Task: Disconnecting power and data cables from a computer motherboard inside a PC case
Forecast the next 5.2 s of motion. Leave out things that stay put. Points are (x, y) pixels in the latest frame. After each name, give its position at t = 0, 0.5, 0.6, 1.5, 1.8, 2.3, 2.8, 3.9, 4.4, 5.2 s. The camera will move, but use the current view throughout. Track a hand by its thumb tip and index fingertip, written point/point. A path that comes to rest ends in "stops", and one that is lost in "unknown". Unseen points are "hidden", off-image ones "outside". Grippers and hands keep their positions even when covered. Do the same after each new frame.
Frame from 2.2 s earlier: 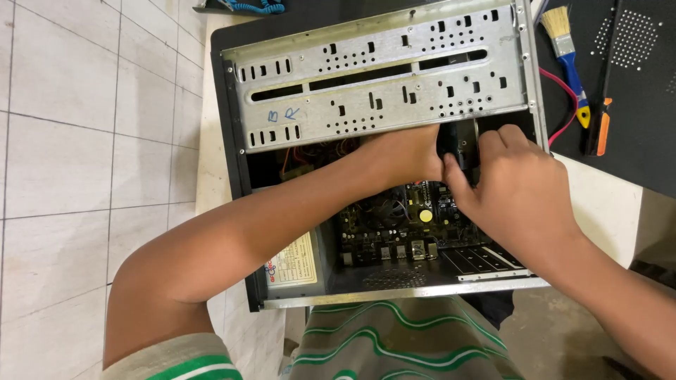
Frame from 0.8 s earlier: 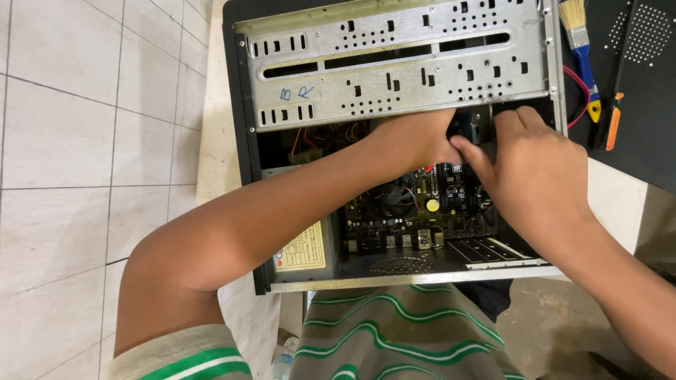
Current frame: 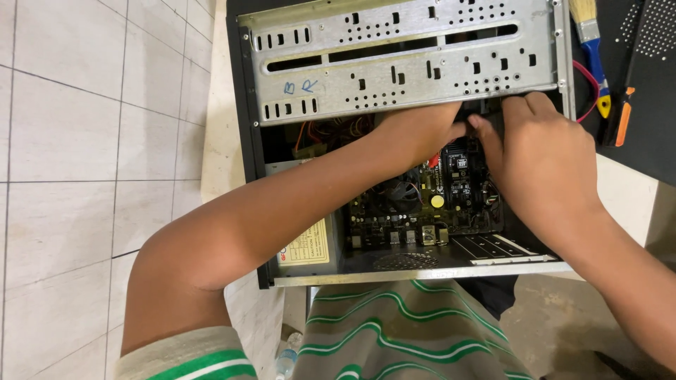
left hand: (468, 130)/(462, 99) (471, 123)/(469, 113) (474, 122)/(461, 103) (489, 111)/(465, 108) (490, 112)/(457, 101) (492, 115)/(465, 125) (495, 121)/(467, 122) (472, 140)/(483, 109) (509, 106)/(456, 147) (508, 103)/(464, 90)
right hand: (478, 119)/(515, 127) (482, 113)/(516, 124) (481, 112)/(515, 128) (540, 117)/(534, 113) (542, 145)/(534, 136) (491, 145)/(492, 144) (490, 149)/(487, 153) (584, 2)/(565, 12) (569, 0)/(548, 26) (558, 7)/(536, 25)

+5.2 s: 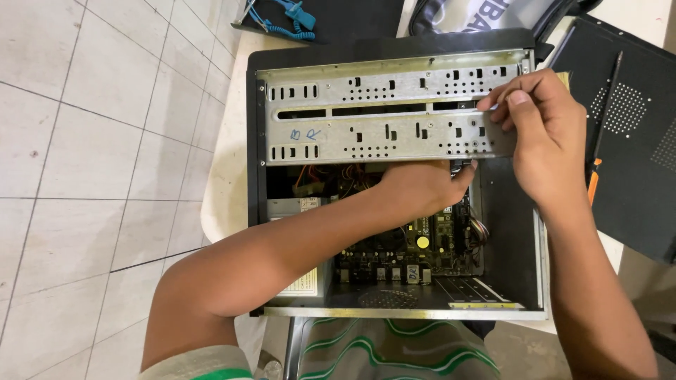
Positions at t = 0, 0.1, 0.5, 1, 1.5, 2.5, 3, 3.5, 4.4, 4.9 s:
left hand: (480, 165)/(446, 147) (479, 164)/(440, 167) (478, 175)/(441, 178) (479, 175)/(441, 193) (477, 178)/(448, 174) (483, 171)/(452, 194) (482, 169)/(452, 162) (483, 175)/(449, 174) (482, 176)/(449, 197) (485, 179)/(452, 188)
right hand: (516, 97)/(500, 108) (516, 97)/(499, 106) (514, 95)/(499, 102) (503, 109)/(487, 114) (504, 118)/(500, 144) (555, 95)/(536, 117) (539, 96)/(519, 120) (535, 96)/(517, 124) (534, 97)/(519, 117) (490, 108)/(486, 100)

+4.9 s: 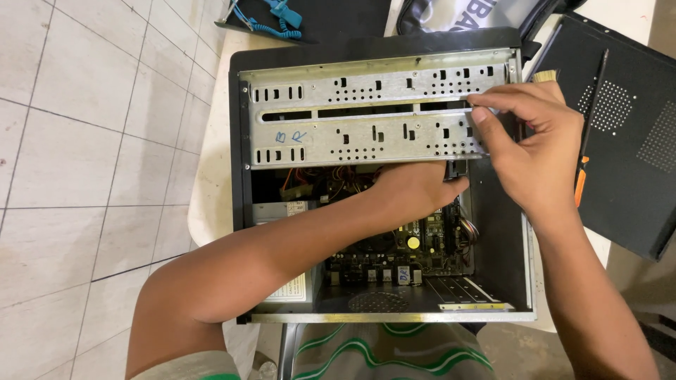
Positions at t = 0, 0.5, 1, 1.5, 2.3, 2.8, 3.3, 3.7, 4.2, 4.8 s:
left hand: (471, 179)/(439, 188) (472, 180)/(441, 195) (469, 184)/(447, 162) (466, 186)/(441, 173) (466, 196)/(432, 185) (465, 203)/(429, 191) (466, 200)/(434, 198) (465, 199)/(430, 197) (467, 192)/(433, 188) (463, 170)/(436, 191)
right hand: (474, 108)/(470, 100) (492, 100)/(479, 95) (485, 111)/(482, 107) (490, 105)/(489, 106) (494, 104)/(492, 110) (494, 104)/(492, 111) (496, 107)/(494, 113) (494, 114)/(490, 119) (529, 112)/(520, 113) (509, 110)/(504, 116)

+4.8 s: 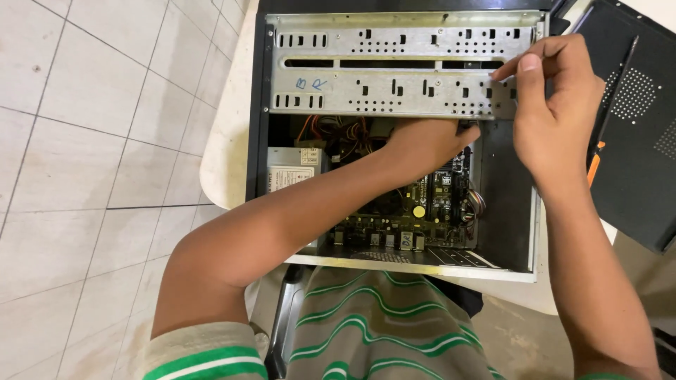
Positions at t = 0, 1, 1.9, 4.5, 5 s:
yellow-handled screwdriver: hidden hidden hidden (636, 145) (550, 98)
left hand: (478, 131)/(449, 152) (490, 133)/(467, 100) (491, 132)/(478, 90) (491, 139)/(464, 148) (492, 137)/(451, 156)
right hand: (533, 56)/(526, 64) (488, 73)/(491, 60) (472, 105)/(470, 103) (658, 175)/(661, 134) (559, 107)/(561, 76)

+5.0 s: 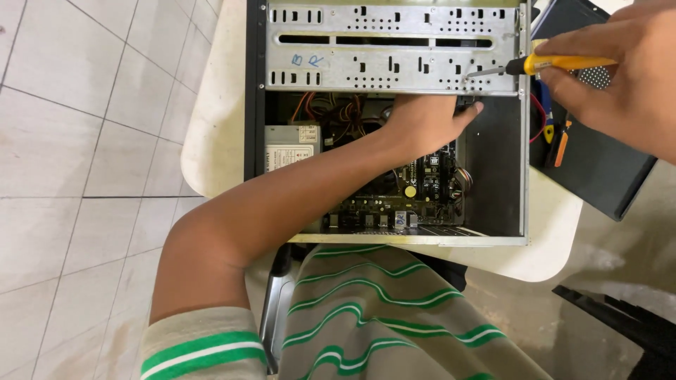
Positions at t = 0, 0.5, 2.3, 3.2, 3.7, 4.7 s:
yellow-handled screwdriver: (537, 64) (533, 67) (533, 66) (538, 50) (507, 46) (500, 58)
left hand: (480, 108)/(443, 127) (480, 107)/(439, 127) (480, 110)/(439, 128) (480, 110)/(441, 127) (482, 106)/(452, 119) (478, 110)/(456, 107)
right hand: (546, 72)/(546, 43) (546, 74)/(546, 42) (551, 70)/(552, 51) (548, 55)/(548, 59) (483, 63)/(502, 67) (469, 81)/(475, 77)

